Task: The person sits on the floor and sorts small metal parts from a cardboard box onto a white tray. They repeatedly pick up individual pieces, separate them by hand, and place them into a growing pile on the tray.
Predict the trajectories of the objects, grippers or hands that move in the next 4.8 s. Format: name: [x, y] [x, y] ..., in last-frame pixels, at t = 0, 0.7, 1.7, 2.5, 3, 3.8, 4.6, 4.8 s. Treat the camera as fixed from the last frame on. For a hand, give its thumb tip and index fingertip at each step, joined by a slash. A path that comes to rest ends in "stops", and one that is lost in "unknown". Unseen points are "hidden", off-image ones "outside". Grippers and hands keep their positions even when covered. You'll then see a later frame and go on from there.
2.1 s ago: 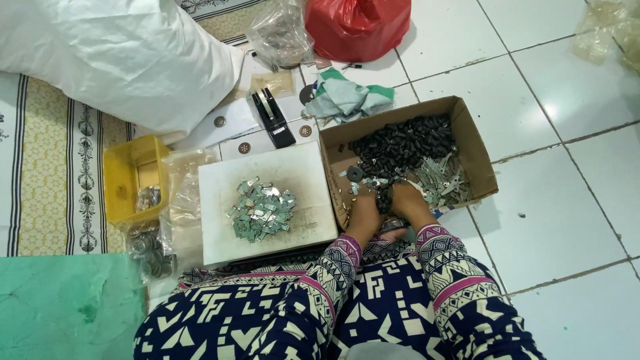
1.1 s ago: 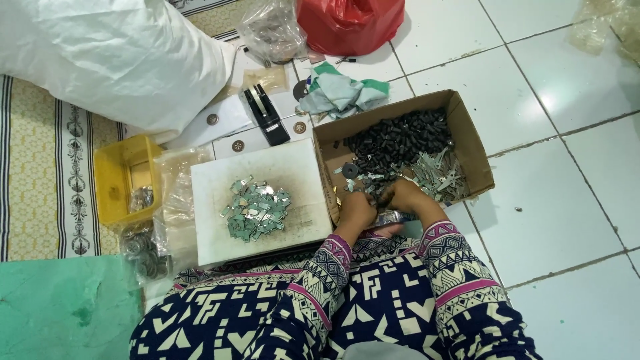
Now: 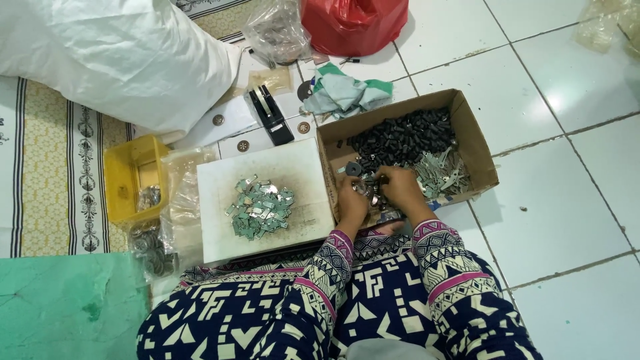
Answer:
bunch of small silver metal plates: [366, 186] [367, 190] [374, 174] [364, 176] [277, 204] hidden hidden hidden
left hand: [360, 193]/[356, 182] [363, 200]/[360, 196] [373, 174]/[371, 170] [362, 180]/[359, 176] [275, 208]/[272, 202] [226, 213]/[228, 204] [361, 198]/[359, 190] [361, 199]/[359, 189]
right hand: [385, 187]/[379, 177] [375, 199]/[371, 190] [379, 175]/[379, 171] [371, 178]/[370, 172] [277, 207]/[283, 198] [290, 198]/[282, 188] [396, 193]/[396, 191] [382, 194]/[378, 181]

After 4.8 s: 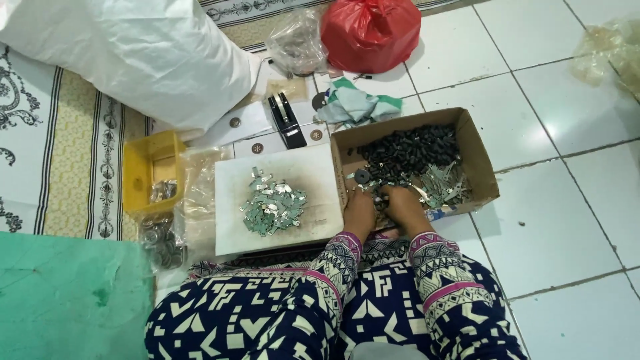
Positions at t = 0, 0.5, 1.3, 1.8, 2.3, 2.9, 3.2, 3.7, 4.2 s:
bunch of small silver metal plates: hidden hidden hidden [381, 188] [351, 179] [274, 199] hidden hidden hidden
left hand: [367, 208]/[365, 199] [366, 209]/[366, 207] [366, 207]/[366, 205] [375, 190]/[379, 181] [345, 188]/[347, 171] [261, 198]/[257, 184] [325, 192]/[327, 181] [366, 196]/[360, 184] [366, 203]/[367, 201]
right hand: [387, 205]/[382, 193] [388, 204]/[381, 192] [386, 200]/[384, 199] [389, 193]/[389, 187] [356, 186]/[356, 177] [291, 202]/[283, 192] [350, 167]/[344, 158] [376, 185]/[368, 182] [386, 194]/[385, 192]

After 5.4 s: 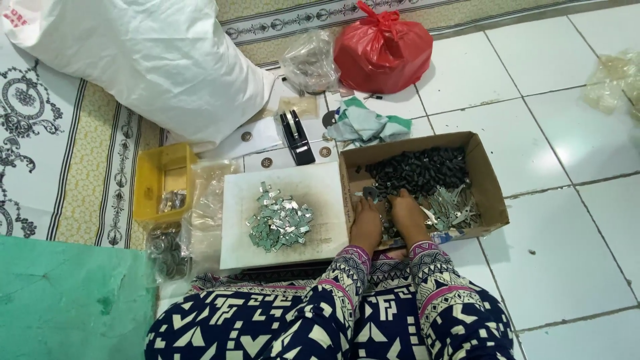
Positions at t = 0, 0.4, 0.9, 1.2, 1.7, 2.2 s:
bunch of small silver metal plates: hidden hidden [388, 205] [391, 200] [379, 199] [283, 210]
left hand: [376, 219]/[370, 200] [374, 215]/[375, 213] [379, 215]/[380, 208] [388, 204]/[382, 191] [376, 205]/[366, 190] [276, 220]/[274, 202]
right hand: [396, 205]/[389, 201] [390, 209]/[388, 207] [394, 202]/[396, 198] [397, 197]/[399, 192] [382, 200]/[387, 193] [286, 215]/[289, 203]

